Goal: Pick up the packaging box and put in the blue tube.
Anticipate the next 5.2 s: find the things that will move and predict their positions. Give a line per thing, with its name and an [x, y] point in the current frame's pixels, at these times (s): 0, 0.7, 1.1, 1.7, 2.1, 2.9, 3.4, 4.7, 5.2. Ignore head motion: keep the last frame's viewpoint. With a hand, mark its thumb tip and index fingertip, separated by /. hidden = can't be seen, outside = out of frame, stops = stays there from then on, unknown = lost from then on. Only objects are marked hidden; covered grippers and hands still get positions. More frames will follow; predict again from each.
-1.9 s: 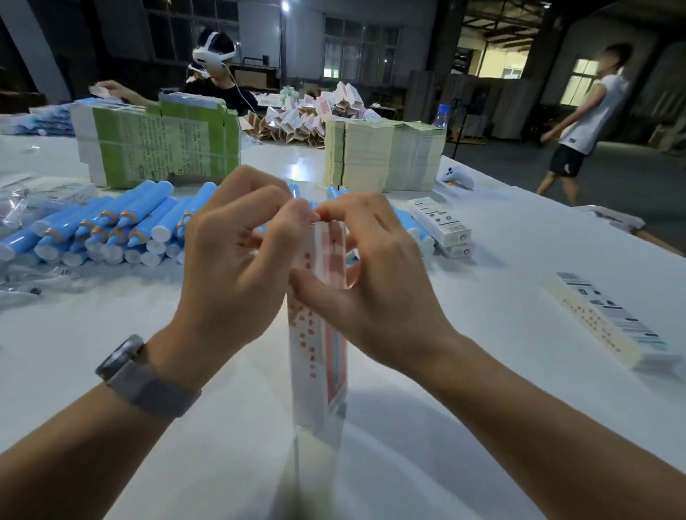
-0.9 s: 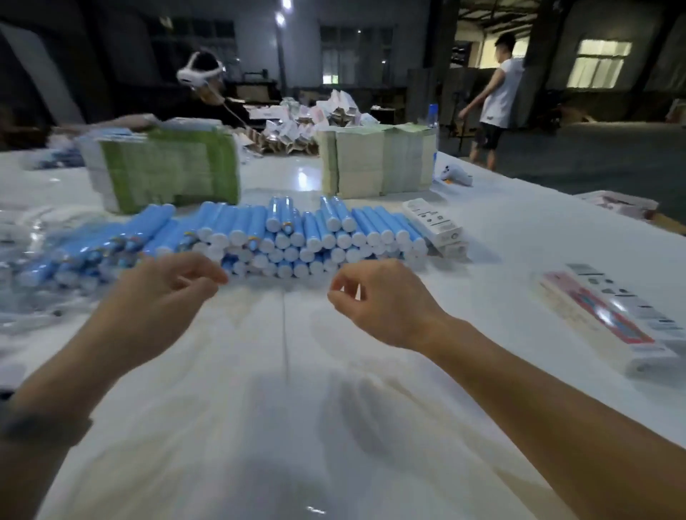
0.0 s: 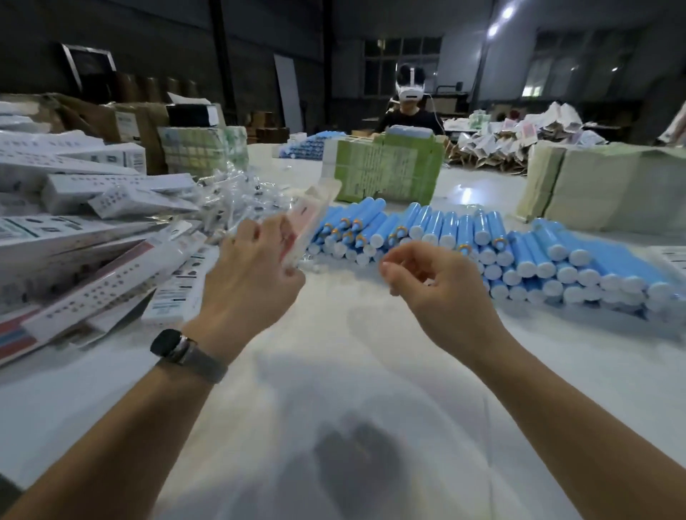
white and pink toothbrush box: [295, 234] [446, 295] [442, 297] [438, 296] [431, 291] [447, 290] [446, 303] [358, 243] [357, 235]
blue tube with orange ring: hidden hidden [495, 224] [495, 201] [526, 168] [562, 137] [506, 190] hidden hidden
left hand: [293, 265]/[281, 223] [459, 280]/[441, 259] [464, 286]/[439, 267] [460, 290]/[439, 263] [451, 284]/[429, 260] [464, 299]/[445, 268] [475, 279]/[453, 261] [370, 214]/[351, 210] [369, 209]/[348, 198]
right hand: [381, 266]/[380, 273] [499, 206]/[504, 205] [488, 239]/[500, 232] [496, 203]/[511, 193] [536, 179]/[522, 120] [539, 131]/[525, 142] [470, 216]/[479, 188] unknown

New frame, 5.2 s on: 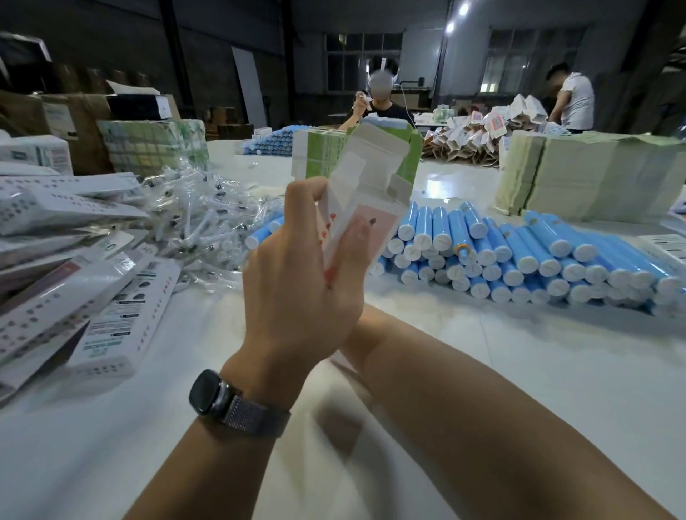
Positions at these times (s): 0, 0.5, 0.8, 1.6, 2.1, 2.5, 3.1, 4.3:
white and pink toothbrush box: [348, 244] [354, 249] [387, 268] [430, 313] [437, 322] [434, 341] [441, 351] [445, 368]
brush head in clear wrapper: hidden hidden [470, 167] [468, 236] [480, 222] hidden hidden hidden
left hand: [364, 210]/[333, 196] [364, 219]/[338, 197] [390, 236]/[368, 221] [462, 276]/[429, 254] [451, 258]/[457, 210] [450, 262]/[448, 241] [448, 250]/[457, 249] [449, 260]/[465, 252]

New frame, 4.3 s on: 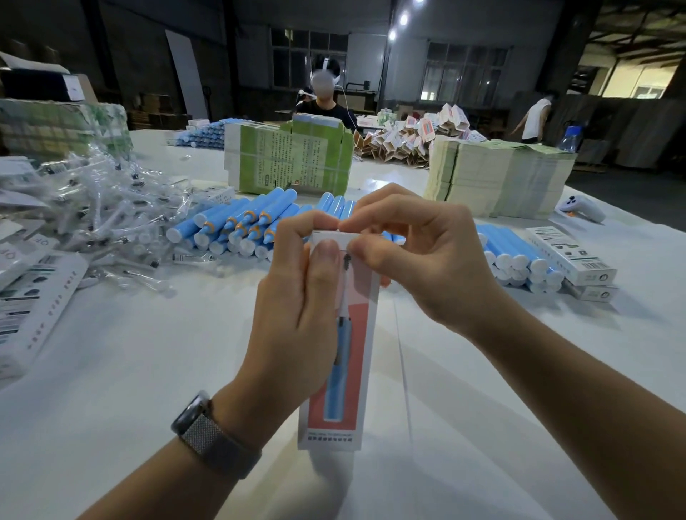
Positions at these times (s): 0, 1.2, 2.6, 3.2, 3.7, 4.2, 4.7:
white and pink toothbrush box: [343, 338] [349, 338] hidden hidden outside hidden hidden
white and pink toothbrush box: [26, 257] [26, 257] hidden hidden hidden outside outside
left hand: [328, 237]/[343, 230] [345, 244]/[351, 229] unknown
right hand: [348, 240]/[341, 229] [361, 232]/[360, 240] unknown

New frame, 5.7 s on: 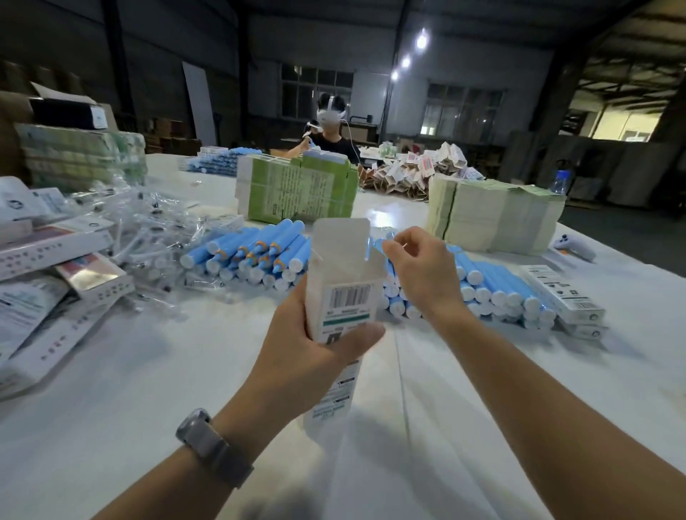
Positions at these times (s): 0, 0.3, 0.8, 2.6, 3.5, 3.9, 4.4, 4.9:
white and pink toothbrush box: [341, 327] [346, 313] [346, 299] [247, 260] [243, 264] [278, 276] [293, 288] [317, 343]
blue tube with orange ring: hidden [389, 240] [438, 185] hidden hidden hidden hidden hidden
brush head in clear wrapper: hidden hidden hidden hidden hidden [367, 181] [311, 250] hidden
left hand: [375, 331]/[359, 297] [392, 337]/[377, 290] [381, 328]/[364, 284] [278, 261]/[257, 237] [265, 266]/[247, 231] [298, 285]/[284, 258] [321, 293]/[302, 265] [312, 282]/[320, 261]
right hand: [385, 238]/[390, 253] [385, 272]/[380, 251] [462, 161]/[464, 168] [284, 190]/[260, 205] [260, 243]/[250, 234] [329, 222]/[363, 141] [311, 250]/[307, 259] [331, 264]/[340, 228]

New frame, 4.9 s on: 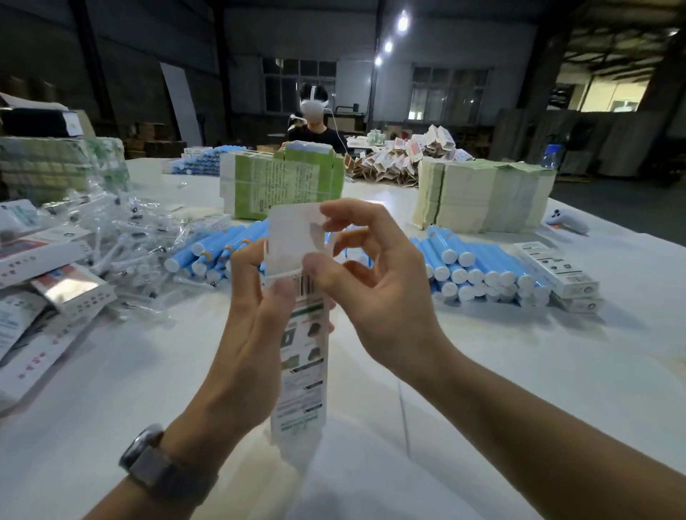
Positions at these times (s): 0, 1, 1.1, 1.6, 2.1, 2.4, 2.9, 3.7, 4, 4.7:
white and pink toothbrush box: [299, 338] [332, 358] [334, 357] [339, 355] [340, 367] [338, 369] [341, 374] [349, 372] [348, 377] [339, 375]
left hand: [289, 275]/[297, 252] [319, 282]/[326, 275] [321, 285]/[327, 275] [326, 274]/[320, 252] [342, 294]/[334, 244] [349, 290]/[326, 261] [315, 291]/[334, 270] [366, 306]/[348, 245] [347, 299]/[338, 290] [333, 297]/[325, 280]
right hand: [309, 254]/[316, 216] [341, 284]/[351, 275] [342, 284]/[362, 278] [351, 284]/[358, 193] [360, 275]/[334, 261] [350, 281]/[327, 268] [342, 282]/[328, 273] [354, 273]/[359, 278] [361, 286]/[341, 277] [352, 288]/[333, 260]

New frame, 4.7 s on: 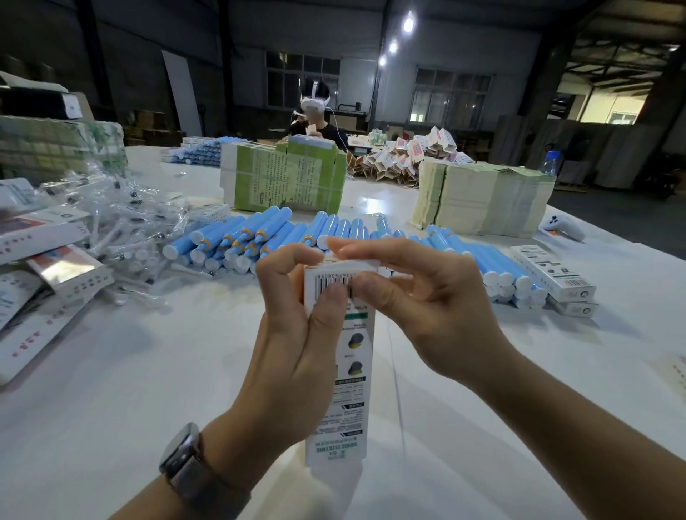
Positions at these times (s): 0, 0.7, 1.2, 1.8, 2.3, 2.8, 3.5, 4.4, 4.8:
white and pink toothbrush box: [341, 362] [341, 360] hidden hidden outside stops
white and pink toothbrush box: [15, 294] [15, 294] [15, 294] [15, 294] [15, 294] [15, 294] outside [419, 375] [410, 362]
right hand: [356, 277]/[338, 248] [338, 290]/[338, 243] unknown

